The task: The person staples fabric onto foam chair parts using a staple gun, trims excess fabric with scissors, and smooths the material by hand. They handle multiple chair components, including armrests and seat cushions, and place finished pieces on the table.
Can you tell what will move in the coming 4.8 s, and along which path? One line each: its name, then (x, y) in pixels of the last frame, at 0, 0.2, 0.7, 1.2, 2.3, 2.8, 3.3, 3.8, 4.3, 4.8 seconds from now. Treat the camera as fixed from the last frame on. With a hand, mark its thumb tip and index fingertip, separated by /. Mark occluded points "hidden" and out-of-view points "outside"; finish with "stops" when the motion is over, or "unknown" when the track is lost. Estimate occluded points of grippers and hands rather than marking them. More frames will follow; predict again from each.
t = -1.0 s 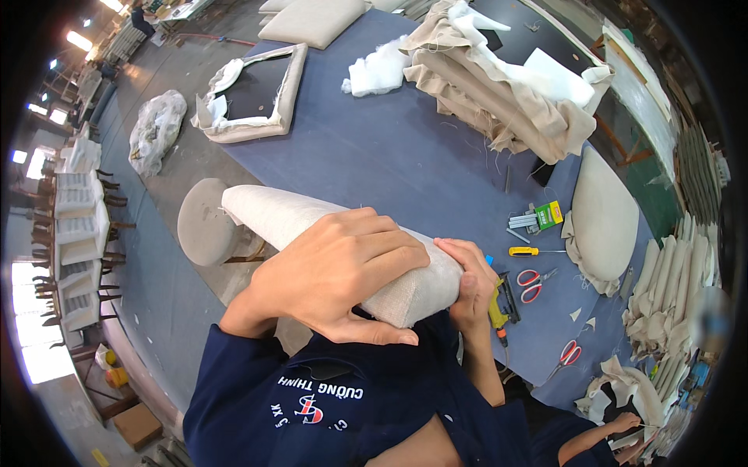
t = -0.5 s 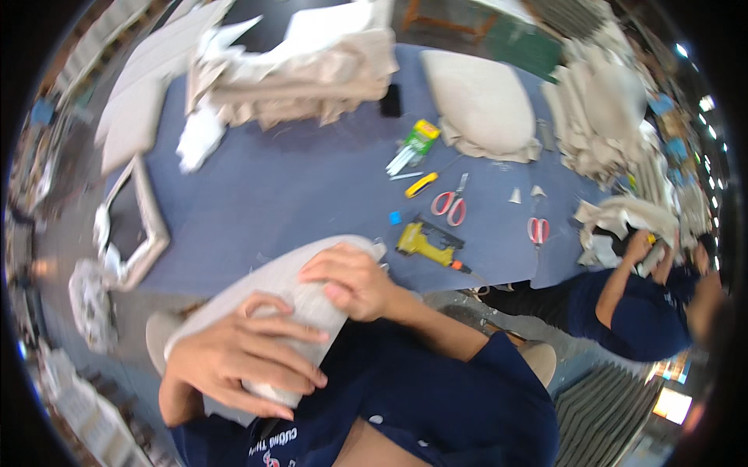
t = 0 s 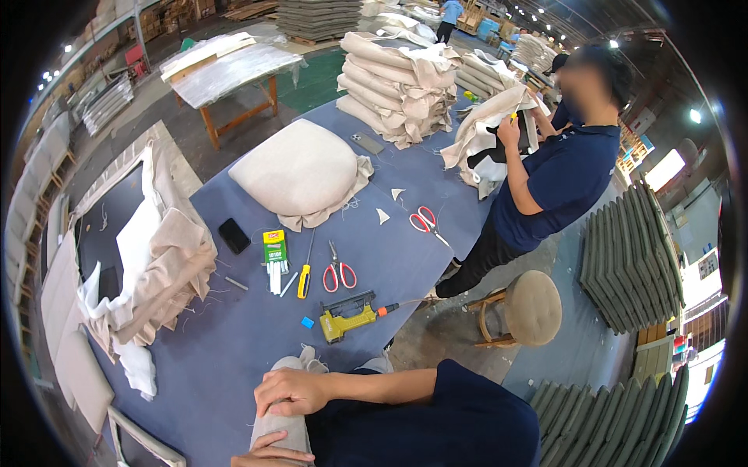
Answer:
beige fabric seat cushion with black backing: (283, 423) (282, 422) (267, 432) outside (194, 405) (193, 403) (202, 408) (201, 398) (198, 401) (197, 402)
yellow pneumatic staple gun: (348, 319) (348, 319) (348, 319) (348, 319) (338, 324) (337, 323) (302, 331) (205, 386) (201, 374) (197, 378)
left hand: outside outside outside outside (122, 357)/(131, 352) (153, 350)/(136, 334) (131, 323)/(139, 320) (141, 298)/(146, 295) (150, 310)/(145, 285) (150, 310)/(142, 295)
right hand: (275, 414)/(266, 415) (277, 414)/(266, 415) (279, 417)/(262, 415) (293, 427)/(248, 411) (330, 312)/(331, 298) (350, 329)/(338, 308) (305, 331)/(296, 310) (224, 363)/(192, 342) stops

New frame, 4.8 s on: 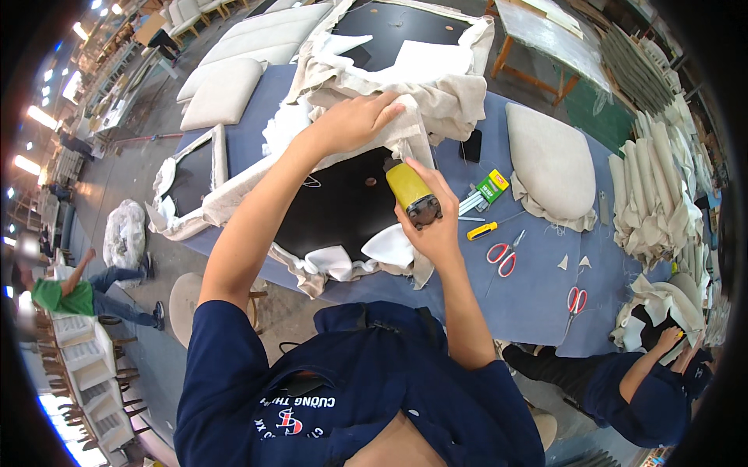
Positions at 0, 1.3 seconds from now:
yellow pneumatic staple gun: (413, 193) (441, 178)
left hand: (402, 108)/(398, 93) (406, 144)/(409, 99)
right hand: (401, 205)/(408, 162) (418, 186)/(436, 149)

